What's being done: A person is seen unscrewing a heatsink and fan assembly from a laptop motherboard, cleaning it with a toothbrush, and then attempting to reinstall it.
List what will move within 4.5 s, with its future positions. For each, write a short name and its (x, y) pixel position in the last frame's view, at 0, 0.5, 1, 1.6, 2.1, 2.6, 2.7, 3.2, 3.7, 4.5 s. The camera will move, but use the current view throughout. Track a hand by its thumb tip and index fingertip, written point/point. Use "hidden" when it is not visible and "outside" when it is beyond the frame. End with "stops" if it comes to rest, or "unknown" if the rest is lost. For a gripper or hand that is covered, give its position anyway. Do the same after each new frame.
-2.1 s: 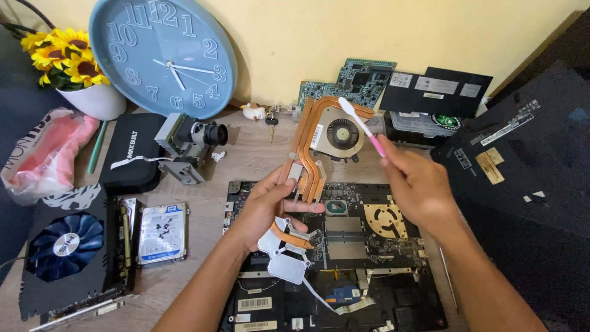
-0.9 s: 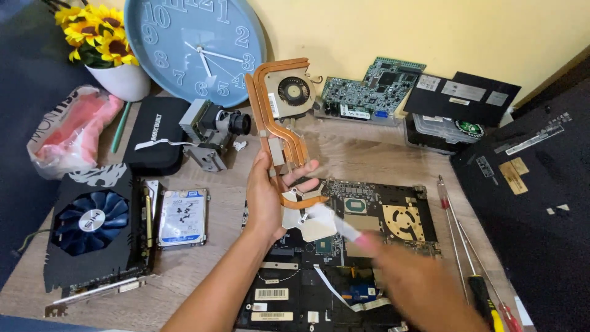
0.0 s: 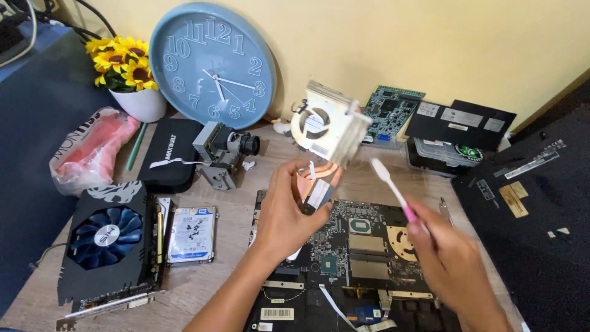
copper heatsink and fan assembly: (323, 152) (342, 162) (355, 175) (361, 183) (352, 188) (353, 194) (352, 195) (349, 203) (351, 198) (358, 197)
pink and white toothbrush: (406, 207) (387, 190) (425, 191) (425, 198) (470, 221) (466, 242) (462, 242) (440, 241) (378, 249) (481, 237)
left hand: (327, 206)/(306, 166) (330, 219)/(322, 178) (330, 231)/(330, 170) (324, 232)/(336, 176) (332, 233)/(331, 181) (329, 236)/(333, 189) (328, 236)/(331, 189) (326, 238)/(331, 197) (325, 237)/(329, 197) (331, 231)/(335, 195)
right hand: (410, 227)/(402, 200) (398, 221)/(387, 186) (423, 216)/(419, 186) (426, 220)/(419, 186) (471, 244)/(470, 213) (467, 260)/(465, 230) (464, 260)/(463, 231) (439, 265)/(438, 233) (391, 284)/(387, 243) (483, 267)/(479, 235)

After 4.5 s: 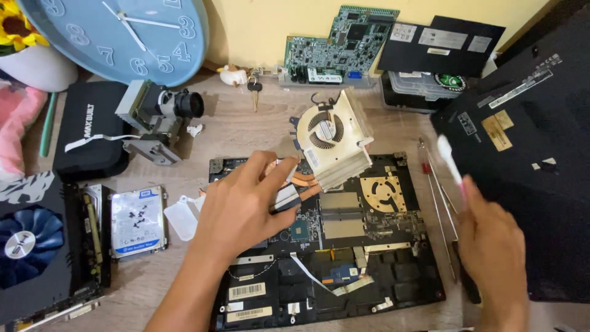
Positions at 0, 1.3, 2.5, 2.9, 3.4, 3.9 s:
copper heatsink and fan assembly: (320, 161) (317, 181) (352, 175) stops
pink and white toothbrush: (460, 184) (449, 215) stops
left hand: (293, 205)/(291, 163) (219, 138)/(294, 177) (265, 177)/(267, 157) (267, 174)/(270, 156) (273, 196)/(275, 164) (272, 201)/(276, 165)
right hand: (462, 216)/(458, 182) (398, 135)/(386, 127) (405, 162)/(406, 145) (405, 160)/(404, 146) (404, 160)/(402, 151) (404, 164)/(401, 156)

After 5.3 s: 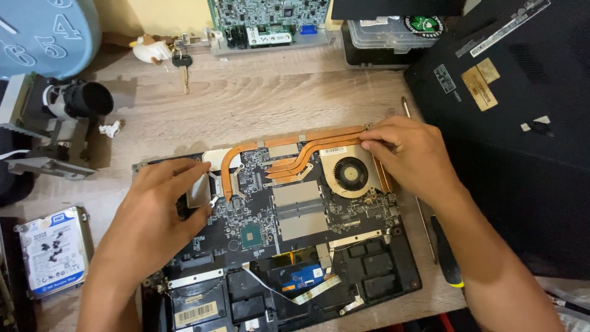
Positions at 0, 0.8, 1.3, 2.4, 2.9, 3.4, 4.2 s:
left hand: (203, 211)/(208, 163) (203, 216)/(209, 166) (210, 212)/(210, 169) (293, 198)/(305, 159) (325, 195)/(341, 180) (324, 190)/(333, 186) (327, 189)/(330, 190)
right hand: (364, 145)/(361, 135) (364, 147)/(358, 136) (366, 145)/(357, 136) (398, 157)/(387, 143) (382, 203)/(378, 202) (374, 197)/(370, 194) (373, 197)/(374, 197)

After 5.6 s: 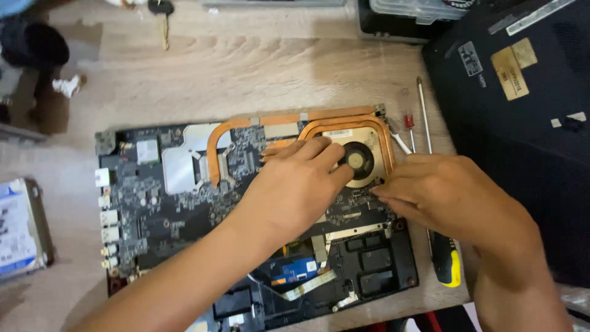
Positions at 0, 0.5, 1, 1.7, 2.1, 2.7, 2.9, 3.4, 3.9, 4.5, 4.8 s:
left hand: (329, 179)/(333, 182) (322, 182)/(335, 181) (334, 191)/(350, 188) (354, 197)/(350, 168) (350, 185)/(339, 164) (353, 183)/(358, 158) (353, 186)/(363, 145) (349, 177)/(353, 166) (349, 179)/(358, 155) (336, 179)/(366, 140) (348, 183)/(359, 150)
right hand: (382, 201)/(378, 197) (394, 182)/(380, 179) (448, 131)/(437, 135) (405, 177)/(402, 171) (394, 182)/(400, 164) (397, 182)/(401, 165) (398, 182)/(401, 164) (397, 182)/(400, 164) (397, 182)/(400, 165) (397, 182)/(400, 165) (390, 201)/(397, 194)

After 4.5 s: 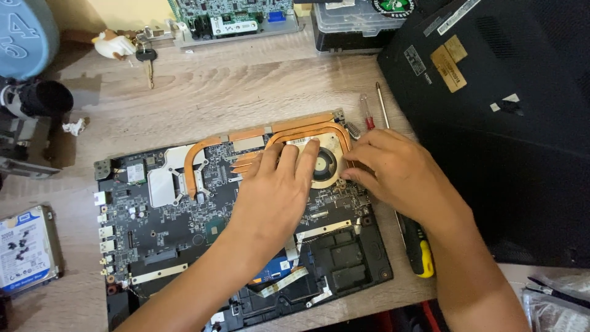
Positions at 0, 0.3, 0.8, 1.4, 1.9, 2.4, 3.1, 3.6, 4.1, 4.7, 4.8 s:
copper heatsink and fan assembly: (265, 148) (266, 147) (266, 149) (267, 159) (265, 157) stops
left hand: (293, 180)/(311, 141) (303, 182)/(305, 151) (303, 184)/(303, 156) (79, 171)/(85, 165) (135, 200)/(137, 190) (140, 199)/(140, 183) (173, 202)/(179, 198) (146, 190)/(154, 178) (132, 184)/(130, 162) (129, 184)/(122, 163) (129, 184)/(124, 163)
right hand: (345, 176)/(345, 160) (337, 193)/(341, 186) (342, 196)/(342, 194) (352, 175)/(337, 155) (328, 170)/(311, 144) (330, 177)/(313, 157) stops

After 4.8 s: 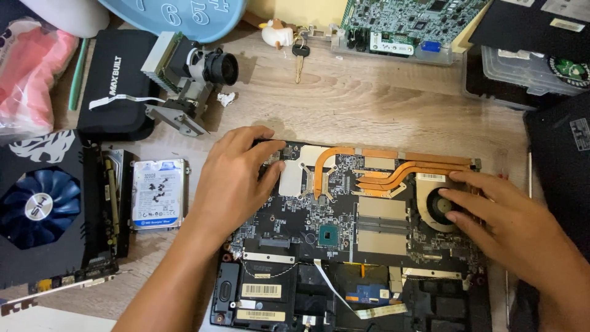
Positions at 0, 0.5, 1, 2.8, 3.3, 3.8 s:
left hand: (280, 164)/(282, 144) (286, 173)/(275, 177) (292, 174)/(284, 181) (294, 189)/(297, 168) stops

